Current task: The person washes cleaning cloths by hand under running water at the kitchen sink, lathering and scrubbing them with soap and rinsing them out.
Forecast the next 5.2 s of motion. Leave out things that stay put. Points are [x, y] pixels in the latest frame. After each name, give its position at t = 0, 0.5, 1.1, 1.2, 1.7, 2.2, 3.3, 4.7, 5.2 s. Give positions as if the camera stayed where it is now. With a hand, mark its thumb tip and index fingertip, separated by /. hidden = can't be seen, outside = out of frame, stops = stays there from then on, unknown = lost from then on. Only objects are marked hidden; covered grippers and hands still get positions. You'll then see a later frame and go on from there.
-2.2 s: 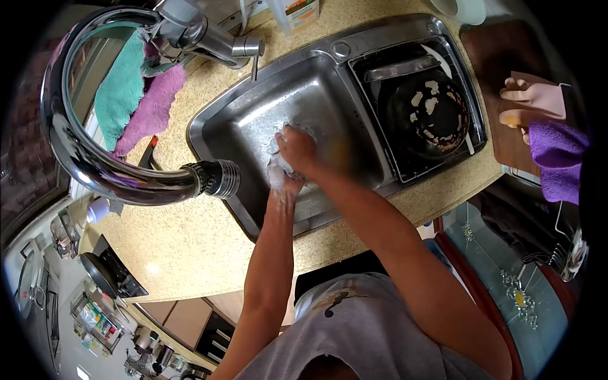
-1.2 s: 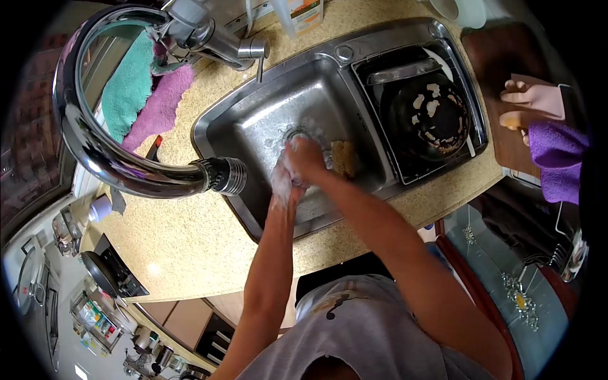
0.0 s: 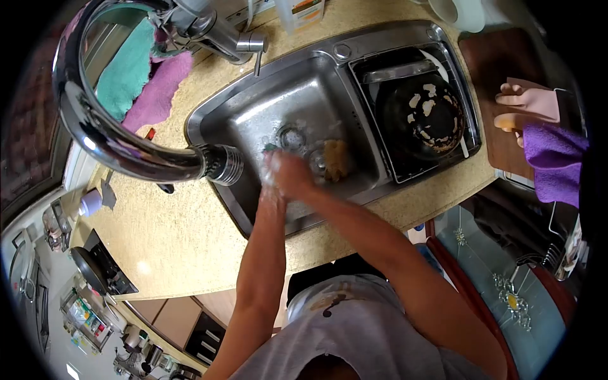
green and pink cleaning cloth: [272, 156] [269, 160] [287, 150] [285, 154] [278, 161] [277, 173] hidden [260, 166] [263, 179]
left hand: [276, 152]/[282, 147] [275, 150]/[287, 146] [277, 167]/[275, 159] [266, 174]/[267, 163] [268, 162]/[265, 142] [265, 144]/[274, 149] [287, 148]/[295, 142] [260, 156]/[268, 154] [262, 154]/[273, 154]
right hand: [274, 149]/[281, 150] [272, 151]/[280, 145] [292, 145]/[297, 136] [299, 145]/[301, 138] [285, 159]/[279, 146] [275, 184]/[282, 182] [275, 168]/[281, 162] [264, 177]/[275, 175] [266, 197]/[264, 191]

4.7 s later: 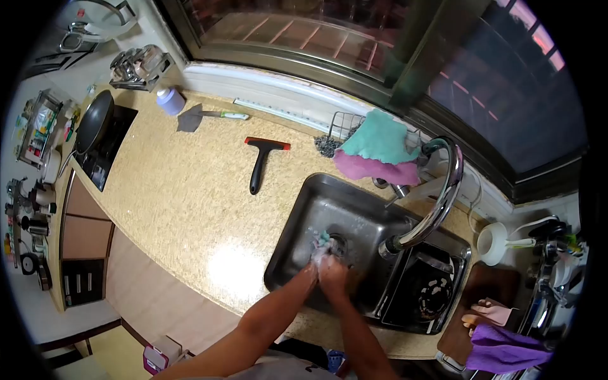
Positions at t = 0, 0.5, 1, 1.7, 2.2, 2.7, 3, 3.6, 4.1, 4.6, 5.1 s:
green and pink cleaning cloth: [324, 246] [317, 255] [316, 247] [321, 247] [328, 253] [331, 242] [327, 246] [322, 247] [326, 252] [331, 249] [337, 256]
right hand: [326, 256]/[329, 260] [318, 268]/[320, 263] [324, 243]/[327, 249] [320, 250]/[324, 256] [337, 242]/[344, 242] [337, 247]/[336, 245] [316, 261]/[320, 263] [328, 248]/[332, 247] [330, 251]/[333, 253] [338, 256]/[340, 254] [359, 261]/[357, 257]

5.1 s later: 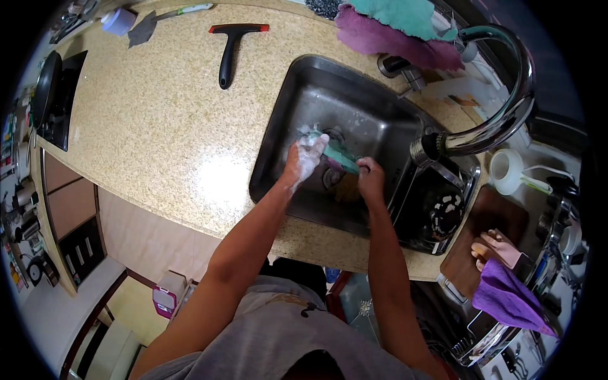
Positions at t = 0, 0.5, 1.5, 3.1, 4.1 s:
green and pink cleaning cloth: [336, 158] [332, 159] hidden [311, 163] [327, 164]
left hand: [324, 140]/[324, 142] [312, 141]/[314, 139] [337, 142]/[347, 146] [332, 166]/[337, 158] [334, 151]/[340, 148]
right hand: [363, 164]/[361, 159] [356, 154]/[349, 152] [323, 151]/[327, 152] [325, 158]/[331, 161] [339, 166]/[341, 159]

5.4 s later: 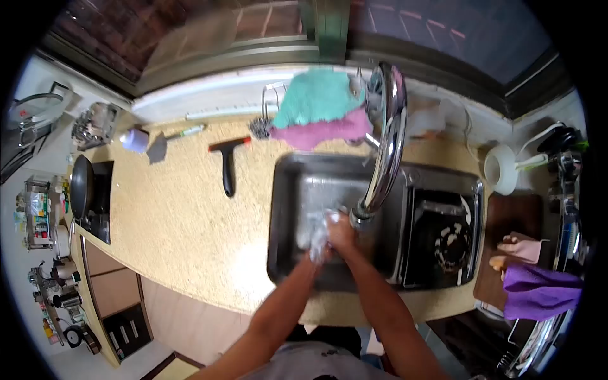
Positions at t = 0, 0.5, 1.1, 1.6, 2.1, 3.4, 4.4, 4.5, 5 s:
left hand: [330, 219]/[338, 219] [319, 215]/[325, 218] [324, 220]/[331, 225] [324, 224]/[334, 229] [329, 221]/[336, 221] [326, 233]/[323, 231] [325, 213]/[335, 213] [323, 212]/[335, 213] [328, 217]/[334, 218]
right hand: [323, 222]/[326, 219] [317, 231]/[321, 230] [340, 216]/[347, 216] [323, 236]/[327, 230] [332, 223]/[336, 224] [340, 232]/[343, 224] [330, 217]/[337, 212] [336, 216]/[345, 211] [326, 232]/[328, 227]

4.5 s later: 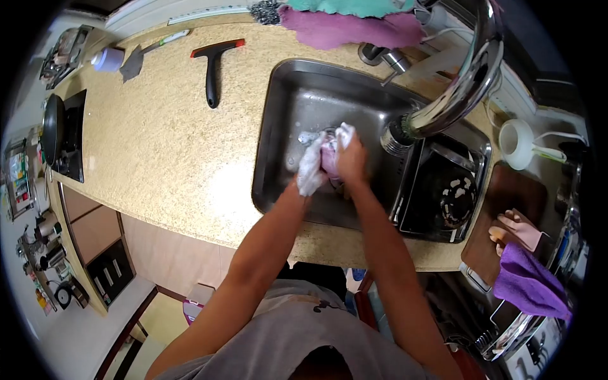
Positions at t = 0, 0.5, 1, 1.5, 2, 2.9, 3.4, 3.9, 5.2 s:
green and pink cleaning cloth: [329, 155] [323, 159] [339, 157] [318, 169] [315, 160] [337, 133] [348, 137] [358, 139] [360, 129]
left hand: [325, 132]/[339, 136] [328, 139]/[335, 141] [332, 143]/[335, 140] [322, 150]/[333, 153] [330, 141]/[337, 144] [335, 129]/[339, 131] [362, 142]/[355, 138] [357, 146]/[354, 138] [358, 129]/[351, 126]
right hand: [339, 139]/[349, 134] [327, 155]/[330, 150] [350, 141]/[359, 135] [330, 168]/[332, 158] [324, 156]/[330, 146] [380, 84]/[372, 84] [375, 110]/[372, 108] [385, 91]/[382, 85] [358, 120]/[357, 123]

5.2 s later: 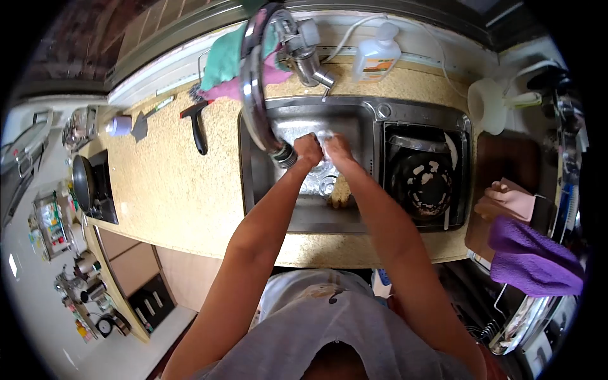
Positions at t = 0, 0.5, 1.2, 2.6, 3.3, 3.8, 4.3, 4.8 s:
green and pink cleaning cloth: [322, 143] [296, 153] [286, 157] [273, 152] [297, 162] [298, 154] stops
left hand: [319, 144]/[313, 144] [295, 157]/[295, 155] [290, 151]/[293, 151] [282, 155]/[284, 148] [304, 134]/[308, 134] [298, 139]/[307, 140] [296, 146]/[310, 150] [291, 149]/[299, 147]
right hand: [318, 136]/[322, 139] [293, 141]/[292, 142] [278, 149]/[282, 150] [272, 150]/[274, 147] [270, 173]/[278, 171] [279, 154]/[286, 153] [284, 142]/[296, 143] [303, 153]/[298, 147]

